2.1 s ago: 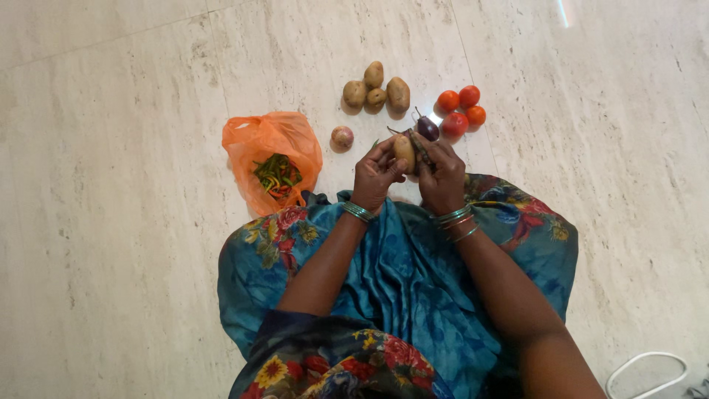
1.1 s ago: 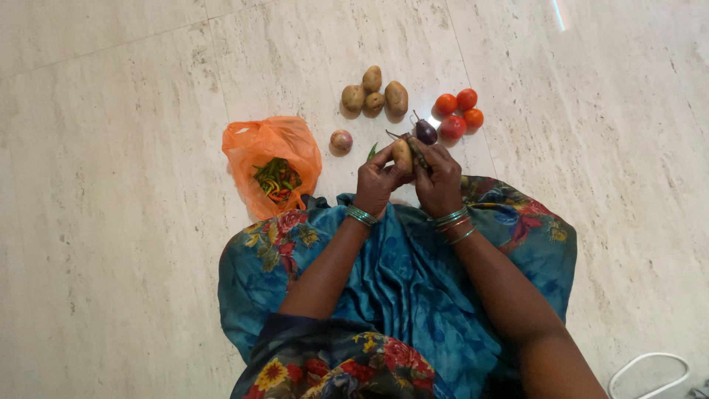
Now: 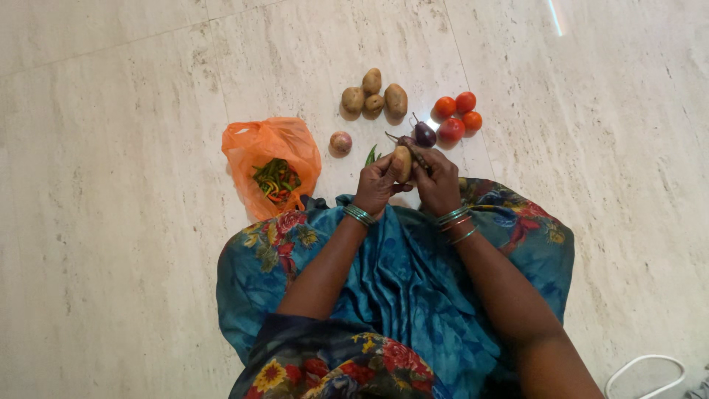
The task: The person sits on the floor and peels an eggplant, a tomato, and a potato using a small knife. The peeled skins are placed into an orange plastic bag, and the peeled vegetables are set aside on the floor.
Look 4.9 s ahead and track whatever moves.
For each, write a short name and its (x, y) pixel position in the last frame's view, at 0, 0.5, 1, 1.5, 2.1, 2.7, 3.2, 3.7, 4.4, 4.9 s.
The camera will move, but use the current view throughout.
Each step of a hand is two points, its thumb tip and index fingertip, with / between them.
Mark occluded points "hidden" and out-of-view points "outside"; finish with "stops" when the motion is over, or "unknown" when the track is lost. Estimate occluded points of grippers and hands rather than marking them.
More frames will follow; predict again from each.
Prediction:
oval brown potato: (402, 163) (350, 114) (377, 118) (378, 116) (367, 130) stops
bunch of dark green pods: (418, 156) (436, 139) (440, 140) (437, 137) (433, 139) (432, 146) stops
left hand: (397, 160)/(410, 155) (364, 120)/(341, 103) (382, 134)/(382, 108) (385, 133)/(383, 114) (284, 153)/(274, 161) (327, 166)/(309, 139) (277, 150)/(277, 144) (298, 155)/(293, 147) (302, 155)/(293, 148) (315, 182)/(305, 175)
right hand: (416, 163)/(412, 145) (438, 145)/(434, 133) (441, 145)/(438, 133) (437, 145)/(434, 137) (433, 147)/(429, 138) (431, 151)/(427, 143) (432, 149)/(428, 139) (430, 148)/(426, 139) stops

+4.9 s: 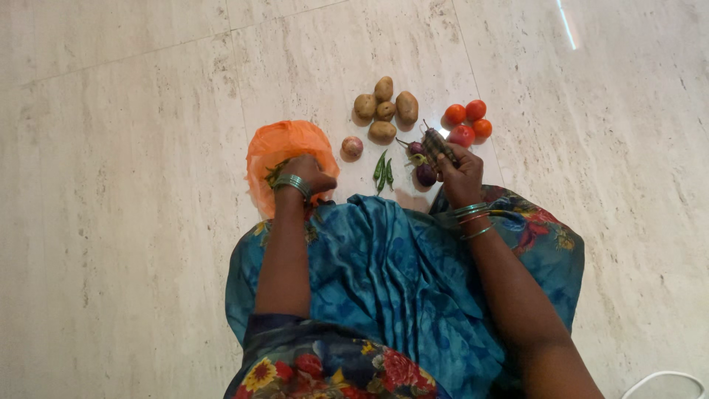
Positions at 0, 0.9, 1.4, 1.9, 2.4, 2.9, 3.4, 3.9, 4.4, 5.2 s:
large brown potato: hidden (394, 155) (398, 156) (404, 161) (398, 157) (396, 156) (408, 158) (411, 162) (411, 160) (402, 161)
bunch of dark green pods: (439, 147) (414, 165) (416, 163) (421, 161) (416, 167) (415, 164) (429, 167) (429, 161) (434, 164) (422, 164)
left hand: (329, 182)/(319, 176) (390, 155)/(396, 143) (395, 157)/(397, 142) (399, 163)/(399, 145) (392, 155)/(399, 143) (396, 158)/(395, 140) (398, 160)/(397, 140) (407, 169)/(407, 148) (403, 163)/(407, 145) (399, 161)/(401, 149)
right hand: (439, 154)/(435, 145) (414, 175)/(409, 151) (416, 173)/(411, 147) (423, 169)/(418, 144) (416, 175)/(410, 150) (418, 173)/(411, 148) (423, 172)/(421, 149) (429, 171)/(424, 142) (427, 167)/(424, 146) (423, 173)/(418, 149)

